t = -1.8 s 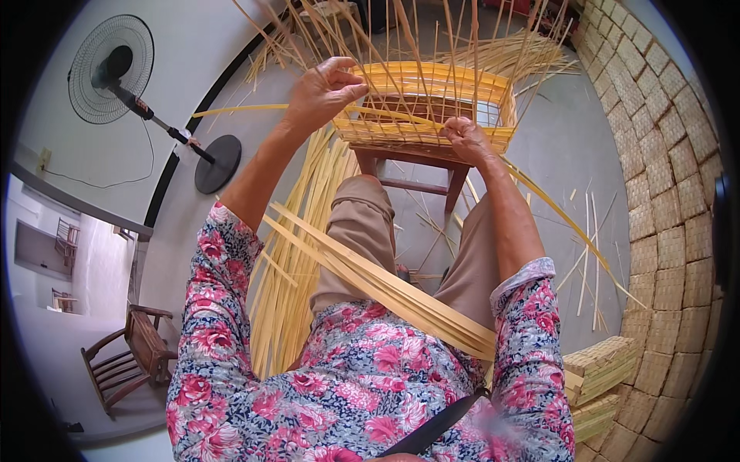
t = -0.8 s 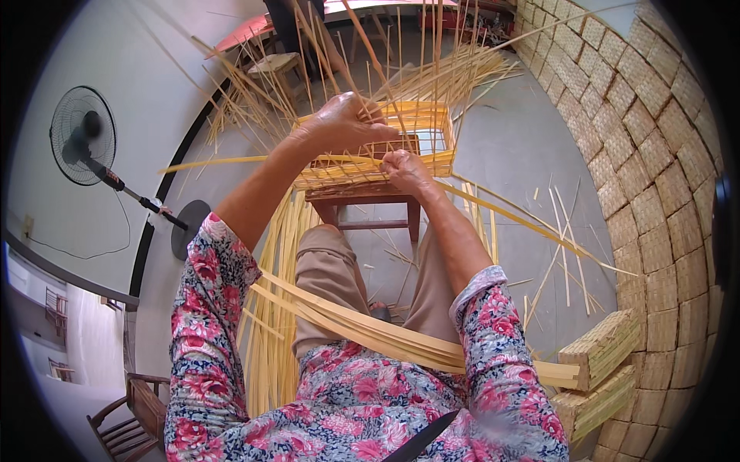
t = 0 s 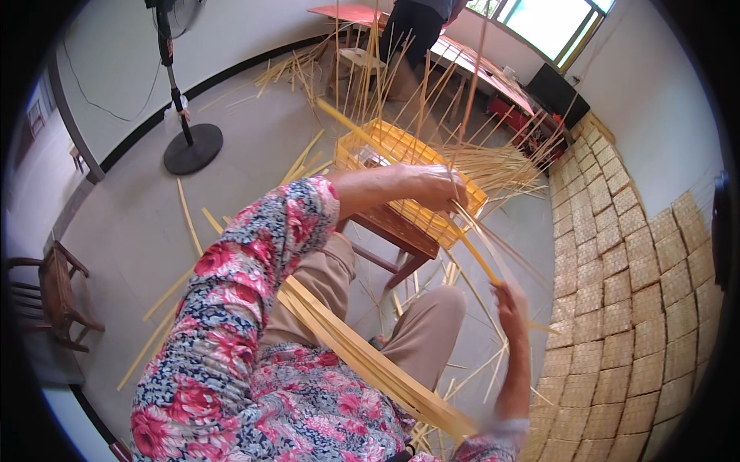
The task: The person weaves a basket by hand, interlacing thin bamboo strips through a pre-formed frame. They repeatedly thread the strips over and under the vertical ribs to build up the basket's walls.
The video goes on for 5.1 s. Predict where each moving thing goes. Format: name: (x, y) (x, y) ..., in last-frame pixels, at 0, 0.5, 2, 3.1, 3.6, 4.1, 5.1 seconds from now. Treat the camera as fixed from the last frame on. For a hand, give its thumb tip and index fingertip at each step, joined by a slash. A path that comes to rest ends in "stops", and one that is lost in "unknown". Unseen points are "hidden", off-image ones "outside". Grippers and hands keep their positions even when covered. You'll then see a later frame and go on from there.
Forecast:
long thin bamboo strip: (457, 231) (511, 250) (484, 241) (488, 240) (487, 240) (478, 231) (481, 238)
left hand: (448, 209)/(456, 213) (433, 221)/(433, 218) (397, 90)/(388, 72) (347, 137)/(351, 134) (355, 150)/(354, 146) (359, 146)/(359, 144) (377, 188)/(396, 174)
right hand: (498, 289)/(494, 284) (565, 357)/(562, 349) (499, 267)/(494, 259) (519, 283)/(511, 272) (510, 271)/(512, 259) (498, 239)/(489, 235) (495, 245)/(489, 243)

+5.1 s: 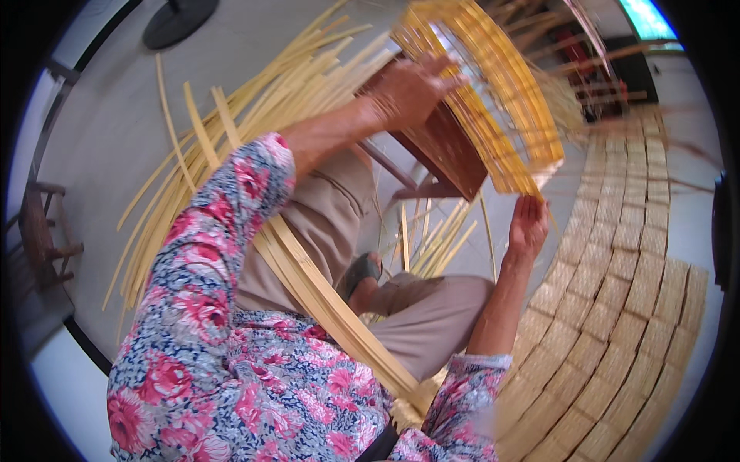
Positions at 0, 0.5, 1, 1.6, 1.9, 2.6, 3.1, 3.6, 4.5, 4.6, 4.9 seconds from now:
yellow woven bamboo basket: (480, 92) (476, 122) (469, 116) (472, 116) (472, 114) (469, 113) (470, 113) (468, 106) (461, 103) stops
long thin bamboo strip: (534, 187) (507, 178) (504, 177) (508, 175) (509, 177) (508, 178) (507, 177) (510, 179) stops
left hand: (434, 85)/(466, 76) (457, 139)/(471, 128) (514, 155)/(516, 149) (489, 121)/(492, 105) (499, 125)/(494, 121) (468, 114)/(468, 111) (477, 109)/(471, 103) (460, 93)/(457, 90) (444, 76)/(443, 73) (449, 80)/(447, 76) (440, 68)/(439, 62)
right hand: (545, 202)/(541, 197) (524, 191)/(516, 188) (519, 182)/(511, 181) (521, 182)/(511, 181) (522, 182)/(512, 180) (522, 183)/(512, 181) (523, 184)/(512, 182) (526, 186)/(515, 183) stops

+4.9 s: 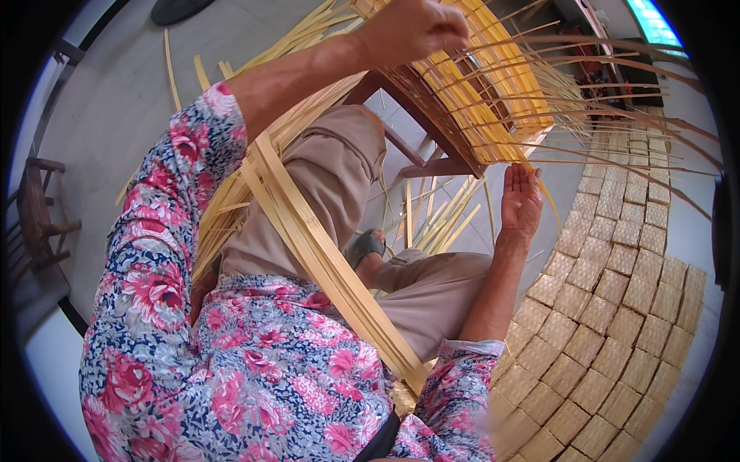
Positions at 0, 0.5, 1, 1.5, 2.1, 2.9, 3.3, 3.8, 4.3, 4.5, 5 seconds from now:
yellow woven bamboo basket: (475, 76) (468, 72) (464, 72) (465, 69) (455, 72) (458, 63) (456, 60) (477, 64) (480, 68) (479, 71) (478, 85)
long thin bamboo strip: (526, 163) (527, 165) (528, 163) (527, 164) (529, 166) (528, 163) (518, 155) (505, 145) (489, 136) (486, 138) (477, 150)
left hand: (460, 38)/(459, 32) (450, 28)/(451, 27) (419, 10)/(420, 4) (433, 11)/(432, 13) outside (373, 49)/(374, 43) (464, 160)/(474, 155) (495, 130)/(495, 126) (479, 120)/(482, 117) (473, 126)/(479, 123) (461, 143)/(468, 142)
right hand: (541, 172)/(528, 164) (543, 174)/(531, 167) (544, 175)/(531, 168) (544, 176)/(531, 168) (545, 176)/(532, 168) (543, 175)/(532, 167) (528, 167)/(523, 161) (512, 145)/(505, 140) (493, 143)/(499, 151) (486, 144)/(494, 154) (476, 145)/(499, 153)

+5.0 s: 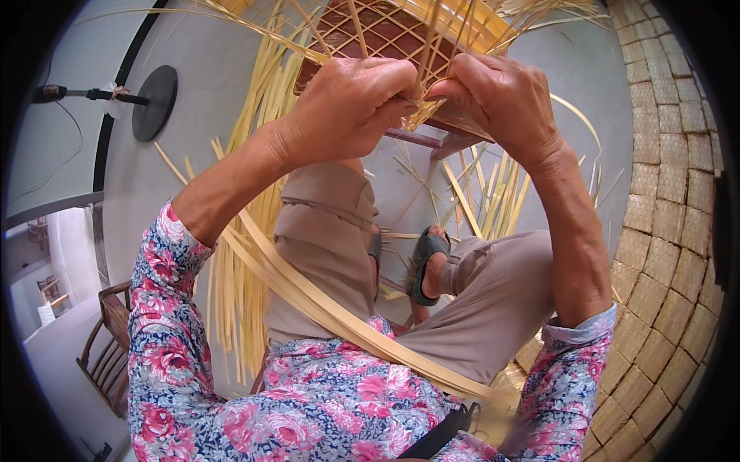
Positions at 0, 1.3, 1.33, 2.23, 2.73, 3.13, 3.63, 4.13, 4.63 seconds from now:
yellow woven bamboo basket: (376, 29) (388, 3) outside outside outside outside outside outside (396, 2)
long thin bamboo strip: (434, 95) (516, 70) (510, 71) (498, 132) (496, 129) (507, 85) (510, 88) (533, 71) (531, 70)
left hand: (407, 100)/(412, 93) (382, 68)/(381, 61) (384, 68)/(383, 62) (399, 68)/(396, 55) (395, 66)/(392, 54) (389, 58)/(380, 48) (385, 55)/(379, 52) (397, 56)/(395, 52) (391, 66)/(393, 57)
right hand: (429, 91)/(467, 82) (438, 80)/(432, 68) (431, 89)/(424, 79) (438, 41)/(423, 38) (502, 26)/(485, 23) (517, 19)/(505, 14) (527, 13)/(522, 17) (597, 104)/(582, 95) (605, 127)/(588, 114)

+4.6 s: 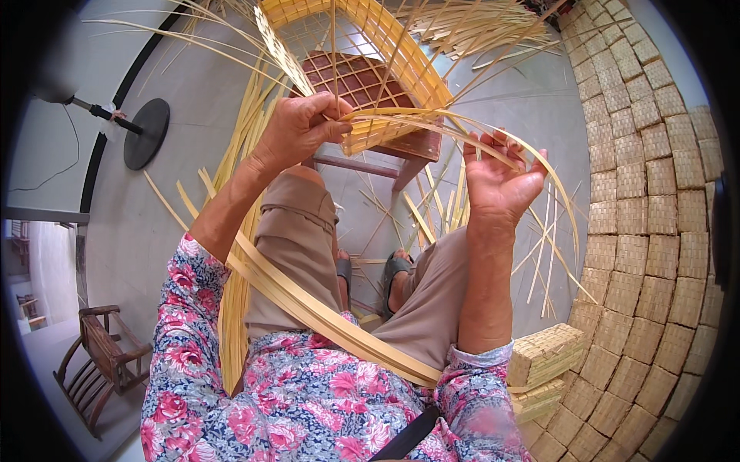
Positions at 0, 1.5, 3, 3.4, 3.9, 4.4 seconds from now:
yellow woven bamboo basket: (353, 67) (326, 89) (341, 79) (339, 87) (323, 94) (322, 118)
long thin bamboo strip: (462, 117) (437, 123) (412, 131) (429, 134) (442, 162) (390, 157)
left hand: (347, 124)/(349, 115) (283, 128)/(282, 99) (364, 130)/(371, 106) (362, 129)/(358, 125) (340, 147)/(341, 140) (330, 180)/(337, 166)
right hand: (537, 153)/(517, 146) (428, 120)/(422, 113) (397, 128)/(391, 122) (388, 124)/(382, 124) (356, 147)/(376, 149) (343, 173)/(377, 161)

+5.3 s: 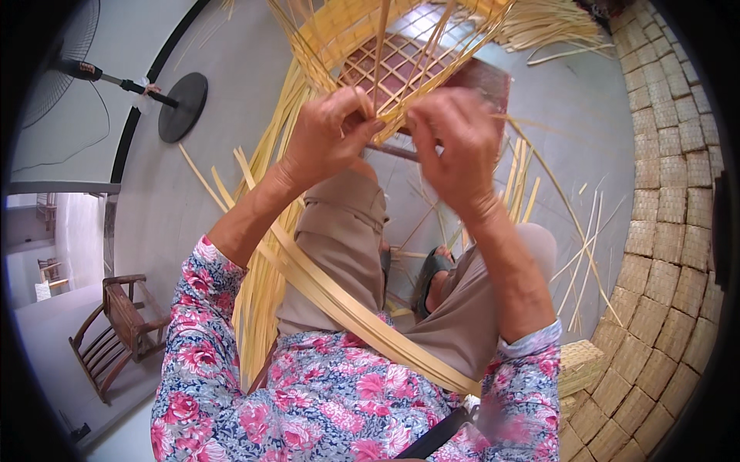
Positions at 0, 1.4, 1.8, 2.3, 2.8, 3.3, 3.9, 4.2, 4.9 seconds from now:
yellow woven bamboo basket: (387, 52) (391, 32) (389, 35) (397, 39) (399, 51) (405, 50) (404, 29) (399, 27) (411, 30)
long thin bamboo strip: (503, 117) (490, 195) (520, 145) (547, 113) (481, 88) (504, 87) (525, 103) (533, 146) (550, 81)
left hand: (380, 123)/(364, 119) (395, 118)/(382, 110) (387, 109)/(378, 109) (390, 118)/(380, 108) (316, 101)/(316, 101) (314, 109)/(307, 92) (404, 74)/(399, 66) (404, 74)/(396, 65) (408, 61)/(403, 56)
right hand: (409, 119)/(416, 112) (434, 67)/(435, 57) (515, 81)/(494, 78) (521, 70)/(505, 56) (462, 72)/(448, 82) (474, 68)/(471, 70) (474, 82)/(469, 76) (440, 53)/(427, 30) (472, 78)/(456, 70)

